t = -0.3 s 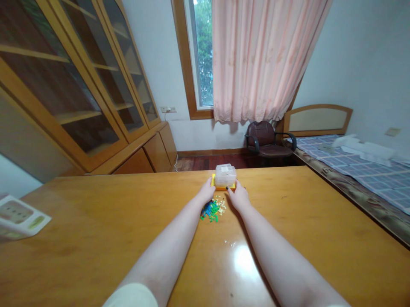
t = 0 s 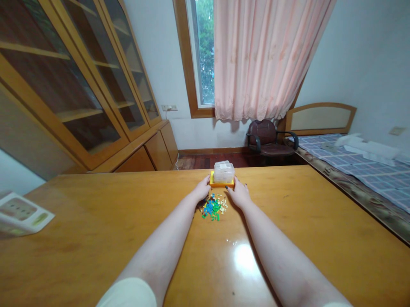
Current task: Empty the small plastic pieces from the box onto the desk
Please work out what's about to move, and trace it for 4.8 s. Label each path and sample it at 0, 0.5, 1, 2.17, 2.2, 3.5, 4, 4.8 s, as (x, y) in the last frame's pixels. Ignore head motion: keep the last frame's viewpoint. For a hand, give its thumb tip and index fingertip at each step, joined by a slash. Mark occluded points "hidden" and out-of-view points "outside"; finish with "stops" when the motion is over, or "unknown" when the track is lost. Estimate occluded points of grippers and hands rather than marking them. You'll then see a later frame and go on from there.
pile of colorful plastic pieces: (213, 207) (213, 207) (209, 209) hidden hidden (226, 214) (220, 214) (210, 213)
left hand: (211, 187)/(213, 174) (206, 201)/(210, 188) (206, 222)/(201, 198) (221, 205)/(222, 199) (221, 206)/(223, 198) (228, 217)/(230, 205) (222, 207)/(221, 208) (203, 200)/(204, 195)
right hand: (228, 187)/(232, 177) (232, 187)/(234, 181) (210, 205)/(208, 194) (218, 196)/(217, 191) (218, 197)/(217, 192) (233, 188)/(230, 189) (231, 187)/(226, 190) (229, 187)/(224, 191)

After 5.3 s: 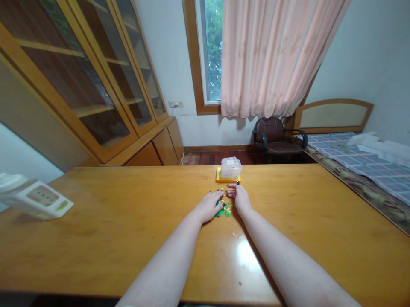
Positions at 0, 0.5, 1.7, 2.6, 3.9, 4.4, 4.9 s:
left hand: (222, 203)/(224, 191) (231, 214)/(228, 193) (212, 190)/(214, 194) (222, 202)/(218, 189) (213, 191)/(214, 196) (206, 208)/(199, 193) (206, 184)/(206, 179)

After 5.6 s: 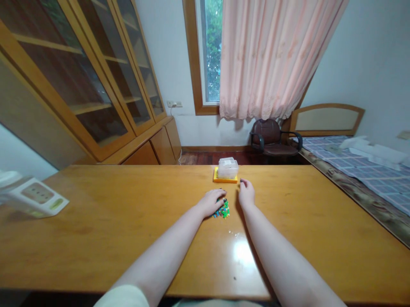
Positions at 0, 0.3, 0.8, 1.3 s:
left hand: (223, 199)/(226, 193) (198, 189)/(201, 186) (203, 193)/(206, 190) (202, 192)/(205, 189)
right hand: (241, 182)/(240, 180) (233, 184)/(234, 177) (224, 180)/(229, 177) (227, 183)/(231, 179)

